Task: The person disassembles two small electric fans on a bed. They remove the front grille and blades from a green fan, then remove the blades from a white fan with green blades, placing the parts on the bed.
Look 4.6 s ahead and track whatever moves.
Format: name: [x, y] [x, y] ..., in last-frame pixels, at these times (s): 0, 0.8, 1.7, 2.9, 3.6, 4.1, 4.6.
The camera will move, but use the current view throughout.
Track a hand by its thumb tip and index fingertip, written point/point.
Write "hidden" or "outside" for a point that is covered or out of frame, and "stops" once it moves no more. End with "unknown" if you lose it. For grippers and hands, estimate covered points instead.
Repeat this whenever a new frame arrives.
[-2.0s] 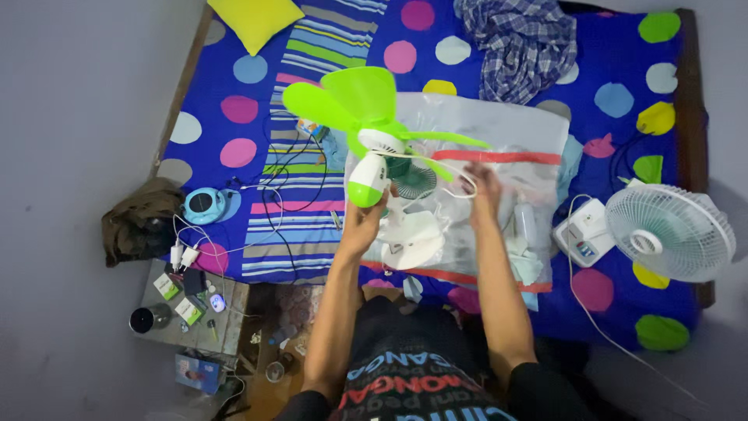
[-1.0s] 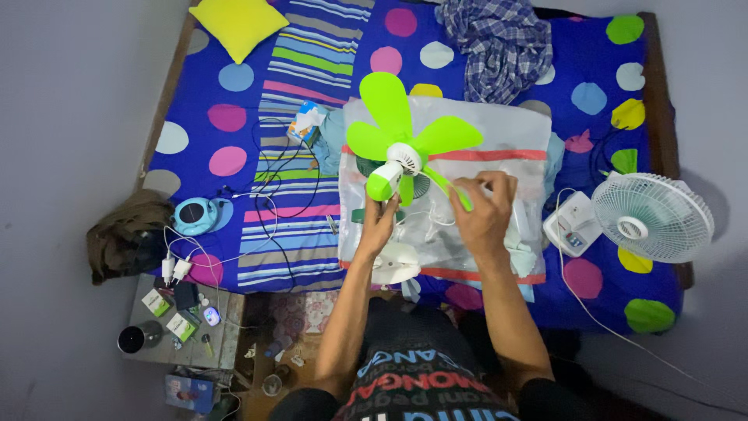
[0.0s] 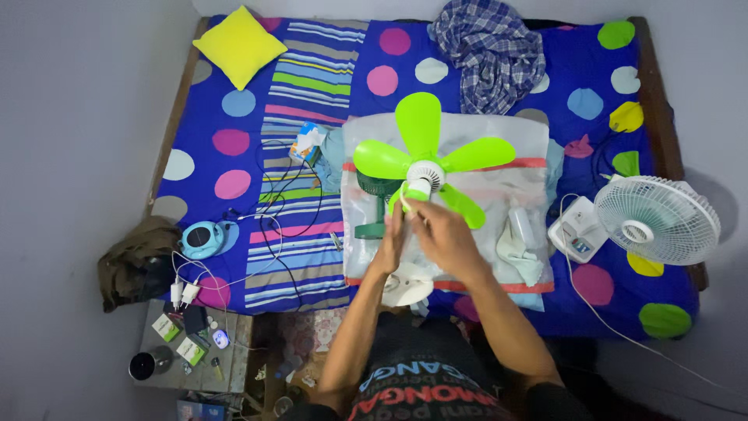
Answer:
white clip fan body with green hub: [421, 187] [432, 190] [467, 198] [472, 192] [470, 186] [422, 177] [419, 185]
lime green fan blade: [463, 206] [483, 225] [501, 205] [519, 202] [521, 201] [524, 212] [508, 225]
lime green fan blade: [479, 153] [487, 157] [494, 155] [504, 147] [507, 136] [439, 123] [442, 127]
lime green fan blade: [418, 124] [442, 118] [451, 149] [441, 153] [437, 142] [387, 148] [380, 146]
lime green fan blade: [381, 159] [428, 159] [434, 215] [431, 206] [427, 205] [389, 206] [380, 209]
lime green fan blade: [395, 201] [453, 217] [475, 242] [478, 233] [478, 234] [439, 228] [435, 236]
left hand: [385, 216]/[406, 195] [393, 202]/[421, 195] [452, 206]/[458, 202] [471, 200]/[468, 194] [472, 193]/[468, 188] [420, 180]/[427, 175] [416, 192]/[418, 183]
right hand: [414, 217]/[409, 197] [553, 212]/[536, 216] [490, 208]/[460, 206] [485, 209]/[474, 200] [503, 197]/[500, 189] [505, 203]/[511, 194] [507, 231]/[511, 224]

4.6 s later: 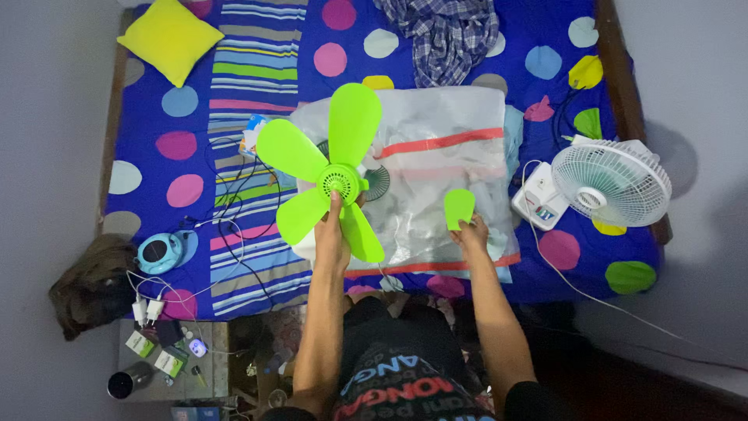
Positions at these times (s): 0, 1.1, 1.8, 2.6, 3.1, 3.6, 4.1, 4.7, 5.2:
white clip fan body with green hub: [339, 185] [394, 199] [369, 208] [376, 210] [399, 207] [397, 195] [403, 195] [396, 200] [403, 219]
lime green fan blade: [458, 208] [453, 168] [453, 168] [453, 168] [453, 168] [453, 168] hidden hidden hidden
lime green fan blade: [354, 122] [427, 146] [410, 156] [439, 177] [463, 171] [486, 149] [456, 169] [451, 170] [444, 171]
lime green fan blade: [290, 149] [347, 156] [338, 156] [372, 142] [388, 139] [368, 137] [360, 151] [358, 154] [410, 155]
lime green fan blade: [300, 215] [345, 220] [321, 219] [318, 201] [338, 202] [337, 204] [352, 212] [343, 214] [354, 196]
lime green fan blade: [362, 236] [402, 245] [370, 258] [356, 264] [382, 262] [389, 245] [405, 244] [395, 249] [376, 260]
left hand: [334, 193]/[340, 182] [392, 202]/[394, 200] [360, 209]/[367, 205] [368, 209]/[367, 206] [392, 206]/[388, 204] [393, 200]/[391, 198] [400, 197]/[398, 197] [393, 201]/[389, 198] [397, 216]/[394, 215]
right hand: [456, 215]/[461, 207] [454, 170]/[437, 165] [394, 174]/[394, 165] [420, 183]/[414, 181] [447, 181]/[440, 175] [480, 169]/[485, 162] [457, 180]/[455, 181] [453, 177]/[458, 177] [407, 180]/[407, 183]

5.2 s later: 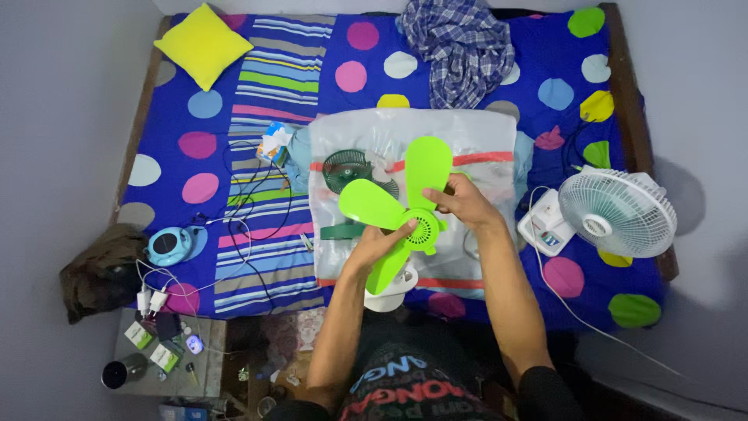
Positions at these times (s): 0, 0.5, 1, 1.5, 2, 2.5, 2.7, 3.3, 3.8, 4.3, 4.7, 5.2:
white clip fan body with green hub: [418, 230] [409, 235] [416, 231] [417, 224] [419, 222] [425, 224] [434, 230] [411, 225] [386, 212] [353, 225] [338, 233] [333, 236]
lime green fan blade: [428, 170] [434, 173] [449, 166] [463, 182] [464, 187] [460, 185] [456, 191] stops
lime green fan blade: [372, 203] [362, 199] [370, 191] [363, 201] [365, 209] [372, 209] [384, 203] [422, 170] [435, 171] [403, 187] [388, 193] [379, 196]
lime green fan blade: [388, 268] [375, 268] [374, 262] [386, 265] [397, 268] [402, 268] [402, 268] [340, 199] [365, 152] [327, 173] [314, 171] [307, 178]
left hand: [413, 226]/[409, 225] [400, 228]/[398, 219] [408, 224]/[409, 215] [412, 220]/[405, 203] [414, 219]/[400, 201] [419, 221]/[406, 204] [431, 224]/[420, 216] [399, 204]/[374, 181] [370, 216]/[368, 193] [350, 223]/[355, 206] [329, 226]/[342, 212] [324, 229]/[335, 214]
right hand: [426, 192]/[425, 195] [426, 188]/[420, 196] [438, 179]/[435, 196] [471, 189]/[474, 192] [470, 196]/[470, 195] [467, 192]/[465, 187] [470, 179]/[458, 176] [411, 231]/[417, 203] [388, 215]/[400, 202] [398, 227]/[393, 216] [405, 235]/[402, 221] [394, 234]/[390, 222]

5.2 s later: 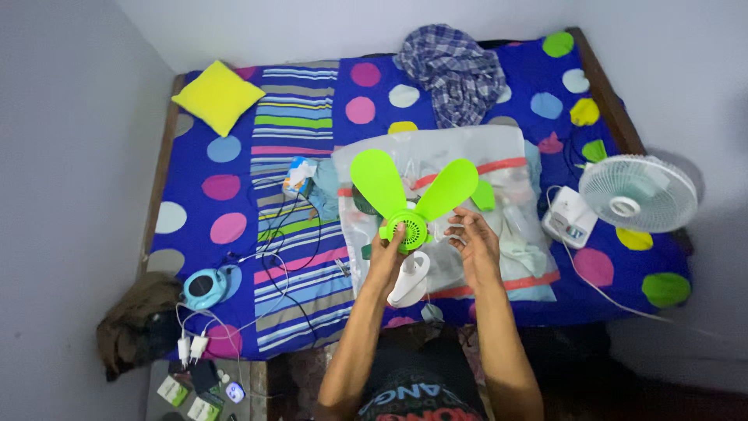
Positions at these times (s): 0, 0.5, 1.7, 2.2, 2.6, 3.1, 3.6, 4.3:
white clip fan body with green hub: [407, 233] [415, 232] [507, 189] [486, 201] [469, 209] [462, 221] [454, 230] [442, 237]
lime green fan blade: [449, 188] [467, 194] [555, 151] [498, 183] [493, 186] [494, 185] [494, 185] hidden
lime green fan blade: [378, 181] [394, 176] [472, 148] [452, 162] [428, 168] [443, 171] [473, 174] [477, 189]
left hand: [401, 225]/[404, 213] [416, 221]/[416, 216] [510, 178]/[505, 182] [490, 193]/[479, 192] [470, 199]/[462, 199] [467, 207]/[463, 206] [463, 219]/[461, 218] [457, 225]/[454, 225]
right hand: [468, 220]/[458, 212] [438, 213]/[435, 207] [534, 163]/[527, 168] [507, 188]/[508, 188] [495, 198]/[497, 196] [506, 174]/[481, 180] [463, 188]/[462, 179] [463, 196]/[465, 188]

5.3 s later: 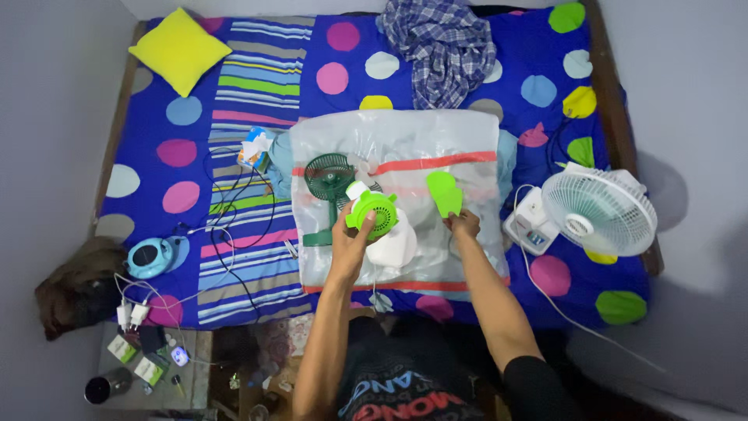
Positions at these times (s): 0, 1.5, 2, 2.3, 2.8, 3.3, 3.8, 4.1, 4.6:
white clip fan body with green hub: [374, 218] [333, 213] [360, 219] [400, 202] [400, 194] [393, 194] [407, 195] [409, 195] [402, 193]
left hand: [372, 214]/[368, 199] [291, 208]/[300, 199] [326, 196]/[335, 186] [359, 200]/[348, 183] [330, 219]/[333, 216] [343, 220]/[346, 217] [354, 211]/[358, 211] [346, 211]/[350, 209] [291, 229]/[295, 223]
right hand: [448, 208]/[450, 208] [375, 249]/[375, 242] [372, 271]/[369, 266] [396, 246]/[390, 257] [404, 217]/[400, 228] [408, 225]/[408, 230] [425, 229]/[426, 222] [429, 235]/[439, 217] [386, 211]/[387, 201]

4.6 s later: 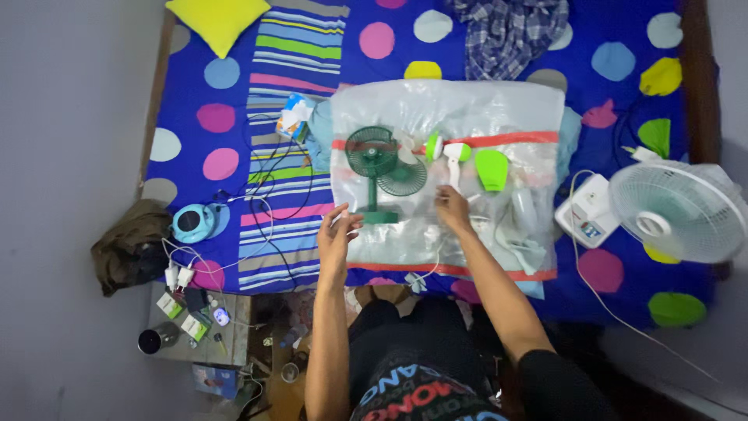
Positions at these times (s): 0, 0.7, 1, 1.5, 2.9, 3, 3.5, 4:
white three-blade propeller: [409, 150] [416, 145] [428, 200] [421, 193] [378, 201] [383, 208] [397, 222] [434, 272]
translucent spray bottle: [525, 210] [525, 210] [525, 210] [521, 200] [413, 308] [400, 315] [390, 339] [434, 359]
left hand: [345, 214]/[347, 206] [299, 209]/[301, 198] [411, 220]/[406, 207] [425, 210]/[428, 201] [345, 249]/[348, 238] [344, 252]/[349, 243] [350, 270]/[357, 263] [378, 313]/[390, 308]
right hand: [436, 194]/[438, 183] [408, 162]/[416, 152] [445, 210]/[456, 206] [510, 201]/[538, 186] [383, 345]/[418, 291] [355, 359]/[390, 310] [341, 371]/[364, 346] [396, 397]/[434, 365]

